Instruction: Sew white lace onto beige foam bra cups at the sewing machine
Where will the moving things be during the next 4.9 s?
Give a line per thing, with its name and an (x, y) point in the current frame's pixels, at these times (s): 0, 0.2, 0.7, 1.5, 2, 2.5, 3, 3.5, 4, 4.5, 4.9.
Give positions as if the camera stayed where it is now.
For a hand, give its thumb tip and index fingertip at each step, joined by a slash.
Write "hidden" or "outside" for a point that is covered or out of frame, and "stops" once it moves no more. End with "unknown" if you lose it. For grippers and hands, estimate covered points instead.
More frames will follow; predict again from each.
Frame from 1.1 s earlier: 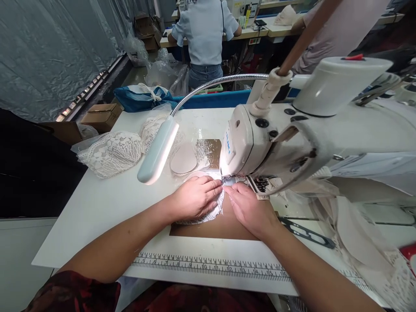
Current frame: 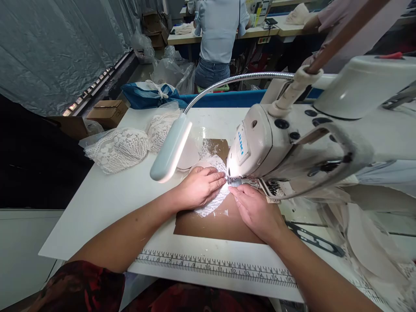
beige foam bra cup with white lace: (211, 187) (211, 184) (209, 180) (209, 177) stops
left hand: (221, 190)/(227, 181) (220, 189)/(225, 180) (221, 203)/(228, 191) (223, 199)/(229, 184) (225, 206)/(226, 190) (221, 195)/(215, 199) (221, 203)/(223, 200) (223, 204)/(224, 202) (222, 204)/(226, 200) (224, 203)/(229, 194) (225, 198)/(229, 190)
right hand: (240, 196)/(228, 188) (240, 196)/(227, 187) (242, 199)/(226, 190) (244, 201)/(229, 189) (243, 204)/(230, 198) (241, 203)/(231, 199) (240, 210)/(226, 203) (241, 211)/(227, 206) (244, 207)/(230, 201) stops

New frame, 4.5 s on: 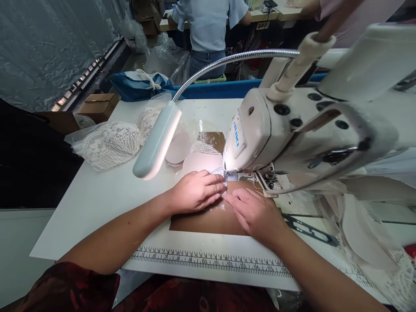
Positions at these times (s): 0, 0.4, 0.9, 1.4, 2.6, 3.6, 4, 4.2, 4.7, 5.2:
beige foam bra cup with white lace: (204, 171) (204, 171) (203, 164) (200, 165) (202, 186) (199, 184) (203, 186) (203, 183) (197, 180) (197, 177)
left hand: (220, 197)/(225, 188) (221, 193)/(226, 184) (219, 183)/(223, 176) (218, 188)/(212, 172) (220, 196)/(224, 179) (219, 180)/(207, 189) (222, 213)/(218, 197) (204, 199)/(206, 196) (220, 204)/(225, 194) (220, 200)/(224, 187)
right hand: (238, 202)/(226, 197) (238, 202)/(226, 196) (239, 191)/(225, 182) (240, 191)/(225, 180) (239, 194)/(227, 186) (222, 193)/(224, 182) (232, 195)/(226, 196) (233, 213)/(230, 218) (238, 203)/(232, 202) (234, 206)/(229, 201)

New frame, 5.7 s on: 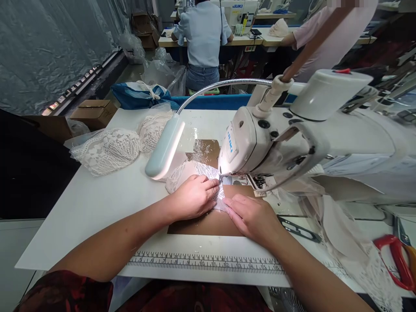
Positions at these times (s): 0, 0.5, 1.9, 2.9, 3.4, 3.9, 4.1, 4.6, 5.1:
beige foam bra cup with white lace: (194, 180) (194, 177) (195, 170) (199, 225) (192, 220) (201, 240) (199, 238) (197, 244) (198, 249)
black thread snips: (298, 230) (298, 230) (298, 230) (280, 225) (279, 214) (241, 214) (225, 209) (215, 210) (212, 213)
left hand: (216, 200)/(220, 189) (214, 200)/(221, 192) (207, 184)/(214, 173) (201, 242)/(209, 217) (190, 200)/(194, 185) (213, 209)/(212, 208) (210, 209)/(211, 209) (211, 214)/(206, 219) unknown
right hand: (229, 206)/(223, 201) (229, 203)/(223, 197) (226, 198)/(219, 187) (284, 228)/(274, 214) (291, 226)/(275, 212) (241, 217)/(228, 202) (221, 210)/(213, 198) (216, 210)/(208, 206) (213, 213)/(208, 213)

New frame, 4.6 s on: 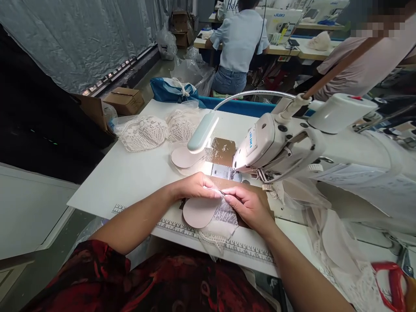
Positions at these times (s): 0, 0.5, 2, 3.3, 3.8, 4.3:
beige foam bra cup with white lace: (207, 216) (207, 220) (218, 225) (220, 224) (238, 232) (241, 236)
beige foam bra cup with white lace: (187, 157) (187, 157) (187, 157) (187, 157) (199, 190) (199, 198)
black thread snips: (226, 194) (222, 196) (234, 195) (244, 200) (240, 216) (228, 188)
right hand: (226, 196)/(218, 192) (222, 198)/(218, 198) (226, 196)/(225, 198) (232, 198)/(231, 185) (240, 215)/(238, 220) (220, 190)/(219, 193)

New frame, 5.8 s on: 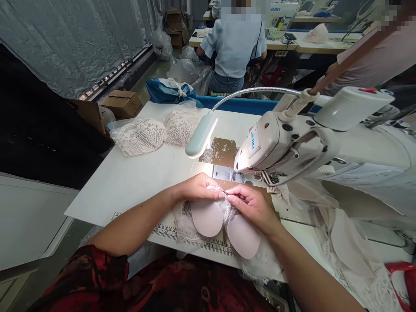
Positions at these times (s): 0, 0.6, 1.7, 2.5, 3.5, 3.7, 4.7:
left hand: (225, 197)/(220, 201) (225, 200)/(216, 202) (204, 193)/(200, 192) (222, 199)/(218, 196) (226, 195)/(223, 197) (226, 198)/(219, 200) (216, 175)/(219, 190)
right hand: (228, 195)/(224, 196) (223, 196)/(220, 194) (223, 201)/(227, 209) (224, 195)/(221, 193) (227, 198)/(223, 191) (225, 196)/(221, 193) (225, 195)/(225, 194)

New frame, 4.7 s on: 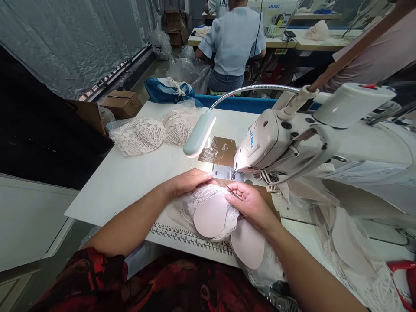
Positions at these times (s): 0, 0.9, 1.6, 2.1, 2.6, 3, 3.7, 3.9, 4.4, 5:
beige foam bra cup with white lace: (250, 246) (250, 246) (230, 227) (169, 128) (178, 127) stops
beige foam bra cup with white lace: (210, 214) (213, 210) (200, 211) (133, 138) (136, 136) stops
black thread snips: (233, 191) (242, 194) (253, 207) (181, 142) (218, 194) (234, 199) (402, 239) (352, 276) hidden hidden
beige foam bra cup with white lace: (351, 242) (351, 242) (351, 242) (351, 242) (351, 242) (351, 242) outside hidden hidden outside
left hand: (216, 174)/(219, 189) (210, 203)/(208, 201) (181, 206)/(184, 201) (135, 142)/(138, 126) (143, 199)/(143, 182) (141, 199)/(141, 182) (181, 230)/(181, 207) (256, 296)/(256, 252) (238, 270)/(236, 250) (169, 224)/(174, 209)
right hand: (225, 194)/(225, 193) (235, 197)/(234, 190) (243, 208)/(237, 200) (181, 145)/(173, 136) (227, 198)/(210, 190) (239, 203)/(229, 198) (398, 240)/(386, 233) (337, 272)/(322, 264) (307, 242)/(292, 225) (300, 235)/(285, 211)

